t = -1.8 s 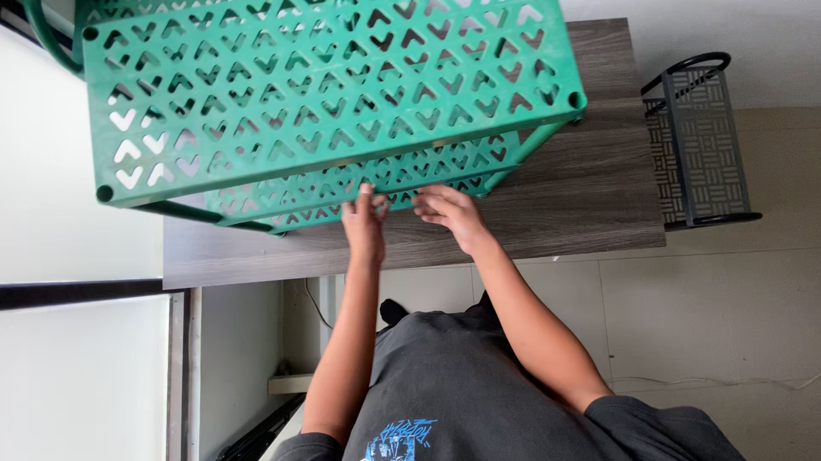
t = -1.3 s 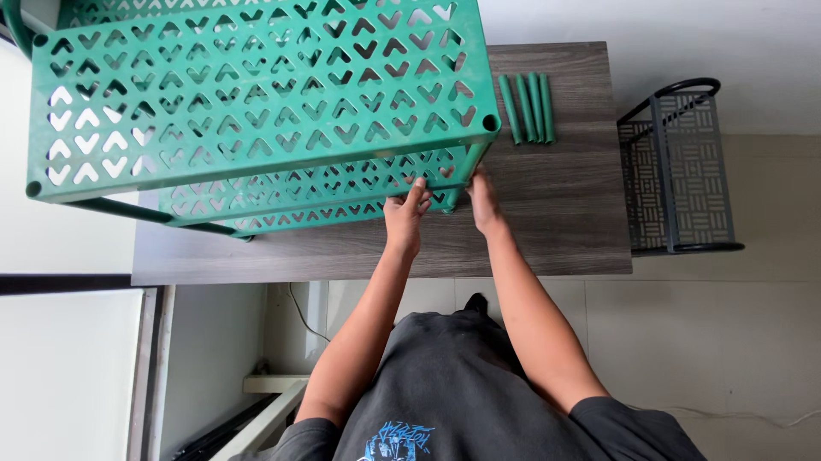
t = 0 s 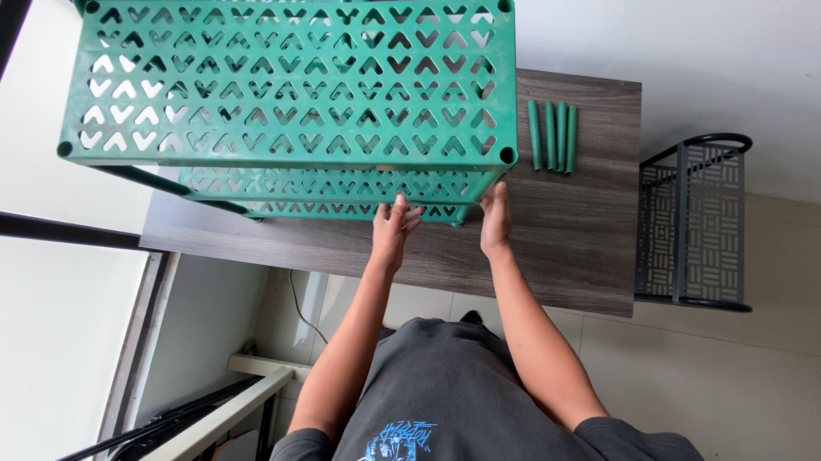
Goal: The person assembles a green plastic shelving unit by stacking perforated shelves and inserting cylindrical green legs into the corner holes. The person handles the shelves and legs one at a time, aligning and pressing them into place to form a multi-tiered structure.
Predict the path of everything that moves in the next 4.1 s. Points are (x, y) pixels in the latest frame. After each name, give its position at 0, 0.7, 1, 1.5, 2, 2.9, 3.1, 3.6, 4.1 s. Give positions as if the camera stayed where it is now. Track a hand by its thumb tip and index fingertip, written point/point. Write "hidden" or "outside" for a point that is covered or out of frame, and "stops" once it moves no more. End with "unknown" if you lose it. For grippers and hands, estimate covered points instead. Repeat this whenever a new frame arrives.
green perforated shelving unit: (293, 102) (302, 126) (311, 135) (339, 137) (367, 111) (323, 111) stops
green plastic tube leg: (534, 134) (534, 134) (534, 134) (534, 134) (534, 134) (534, 134) (534, 105) (528, 104) (541, 118)
left hand: (400, 197)/(403, 195) (376, 215)/(384, 215) (369, 232)/(369, 233) (386, 224)/(382, 224) (407, 229)/(407, 227) (514, 167)/(510, 164) (515, 155)/(510, 152) (506, 141)/(502, 138) (526, 127)/(515, 117)
right hand: (502, 187)/(476, 185) (484, 202)/(472, 201) (486, 210)/(473, 207) (511, 206)/(504, 205) (532, 213)/(526, 210) (536, 162)/(539, 154) (526, 147)/(534, 141) (518, 146)/(530, 145) (541, 170)/(540, 172)

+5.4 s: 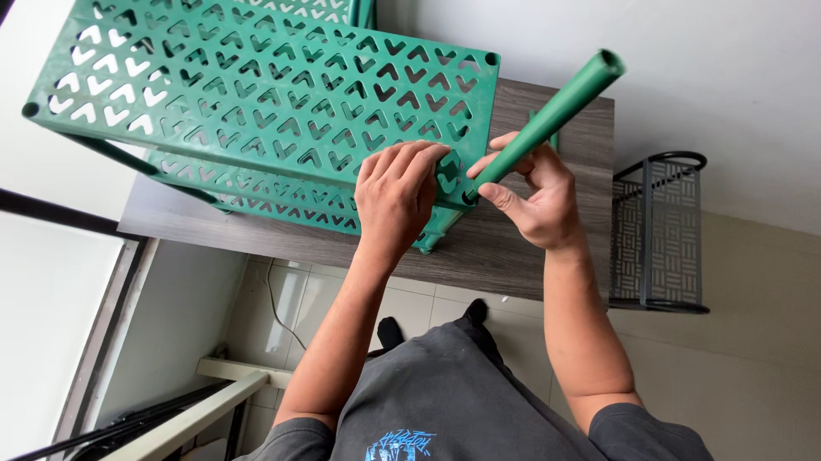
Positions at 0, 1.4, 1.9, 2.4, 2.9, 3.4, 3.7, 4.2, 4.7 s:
green perforated shelving unit: (272, 113) (270, 106) (274, 105) (273, 103) (255, 109) (251, 156) (282, 191) (290, 218) (339, 273)
green plastic tube leg: (541, 125) (494, 158) (493, 161) (488, 159) (368, 156) stops
left hand: (428, 166)/(441, 149) (429, 188)/(425, 174) (433, 193)/(427, 173) (430, 185)/(421, 176) (449, 217)/(422, 201) (411, 241)/(345, 250) (405, 261)/(346, 275) (379, 320)/(347, 307) (368, 379)/(342, 337)
right hand: (481, 188)/(497, 146) (463, 150)/(483, 181) (458, 181)/(483, 197) (450, 148)/(469, 188) (495, 158)/(486, 140) (412, 161)/(417, 138) (399, 184)/(400, 186) (405, 237)/(401, 231) (436, 307)/(435, 286)

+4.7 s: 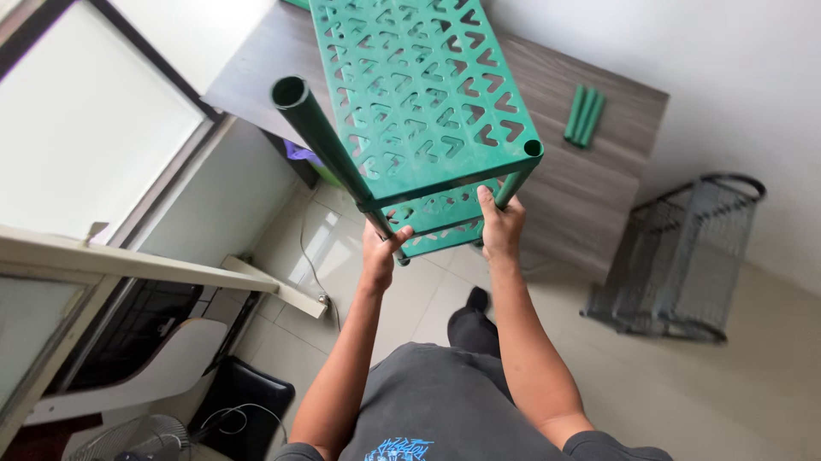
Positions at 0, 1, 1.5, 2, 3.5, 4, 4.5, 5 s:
green perforated shelving unit: (421, 102) (577, 33) (572, 2) (557, 10) outside outside outside outside
green plastic tube leg: (593, 119) (593, 119) (593, 119) (593, 119) (625, 100) (632, 112) (716, 82) (718, 0)
left hand: (407, 231)/(391, 201) (481, 155)/(477, 134) (478, 129)/(476, 117) (455, 135)/(441, 135) (595, 106)/(593, 107) (618, 96)/(619, 94) (601, 136)/(602, 111) (596, 55)/(615, 38)
right hand: (482, 188)/(484, 178) (559, 159)/(559, 158) (548, 139)/(555, 137) (530, 150)/(543, 136) (617, 140)/(621, 135) (620, 152)/(621, 142) (714, 87)/(687, 90) (673, 22)/(667, 29)

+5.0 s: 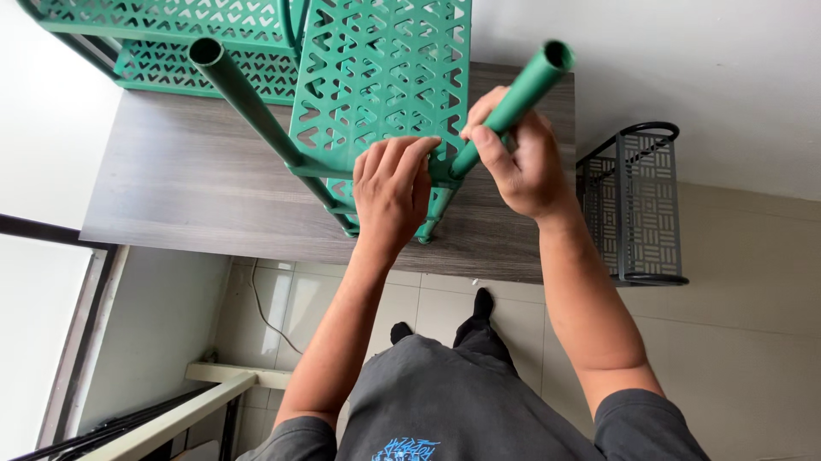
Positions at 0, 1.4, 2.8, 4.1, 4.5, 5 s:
green perforated shelving unit: (382, 96) (381, 90) (367, 105) (357, 80) (357, 56) (390, 91)
green plastic tube leg: (507, 113) (469, 112) (56, 113) stops
left hand: (422, 156)/(433, 139) (398, 154)/(399, 146) (376, 227)/(383, 228) (318, 255)/(302, 236) (245, 214)/(240, 196) (298, 222)/(302, 209)
right hand: (476, 129)/(476, 129) (438, 135)/(456, 152) (469, 162)/(465, 153) (389, 164)/(389, 142) (377, 156)/(385, 127) (371, 182)/(387, 158)

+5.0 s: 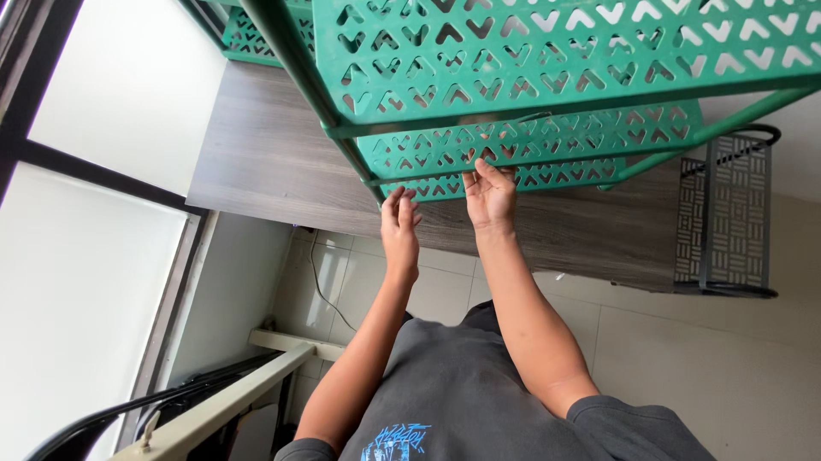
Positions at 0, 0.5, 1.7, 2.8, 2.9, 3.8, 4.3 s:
green perforated shelving unit: (539, 64) (550, 87) (460, 55) stops
green plastic tube leg: hidden hidden hidden (570, 114) (568, 116) (572, 156) (647, 77)
left hand: (404, 199)/(403, 187) (402, 178)/(389, 166) (539, 226)/(544, 222) (544, 152)/(544, 147) (544, 152)/(545, 147) (596, 157)/(582, 131) (499, 166)/(503, 169)
right hand: (480, 163)/(498, 139) (463, 183)/(481, 164) (553, 228)/(542, 227) (558, 143)/(572, 139) (556, 142)/(570, 142) (567, 183)/(563, 174) (609, 116)/(601, 101)

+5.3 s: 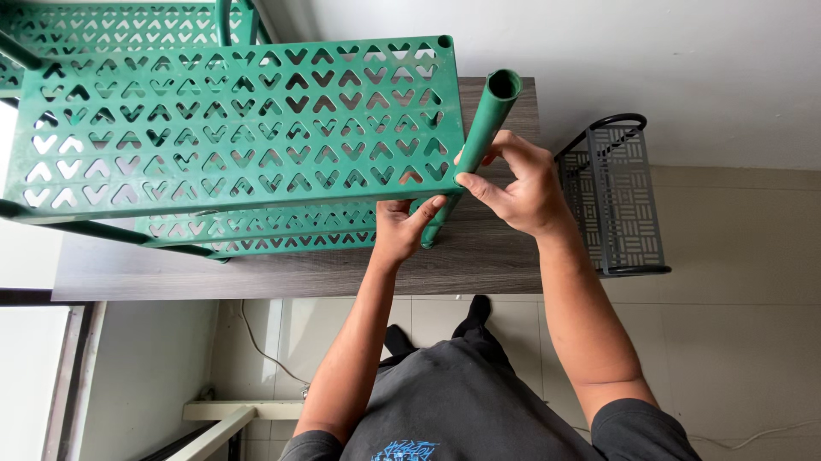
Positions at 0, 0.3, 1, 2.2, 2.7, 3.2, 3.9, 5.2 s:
green perforated shelving unit: (244, 138) (244, 137) (241, 140) (248, 124) (252, 131) (249, 123) (241, 143) (290, 252)
green plastic tube leg: (484, 131) (487, 130) (496, 146) (514, 132) (501, 124) (511, 126) (486, 131) (486, 131)
left hand: (443, 199)/(435, 190) (435, 193)/(418, 186) (436, 194)/(419, 201) (446, 182)/(428, 194) (442, 178)/(426, 190) (447, 181)/(434, 178) (460, 223)/(432, 207) (387, 321)/(370, 325)
right hand: (458, 178)/(471, 159) (459, 188)/(458, 148) (468, 134)/(479, 167) (473, 115)/(496, 158) (464, 137)/(486, 155) (470, 121)/(498, 160) (528, 147)/(512, 137) (404, 235)/(401, 235)

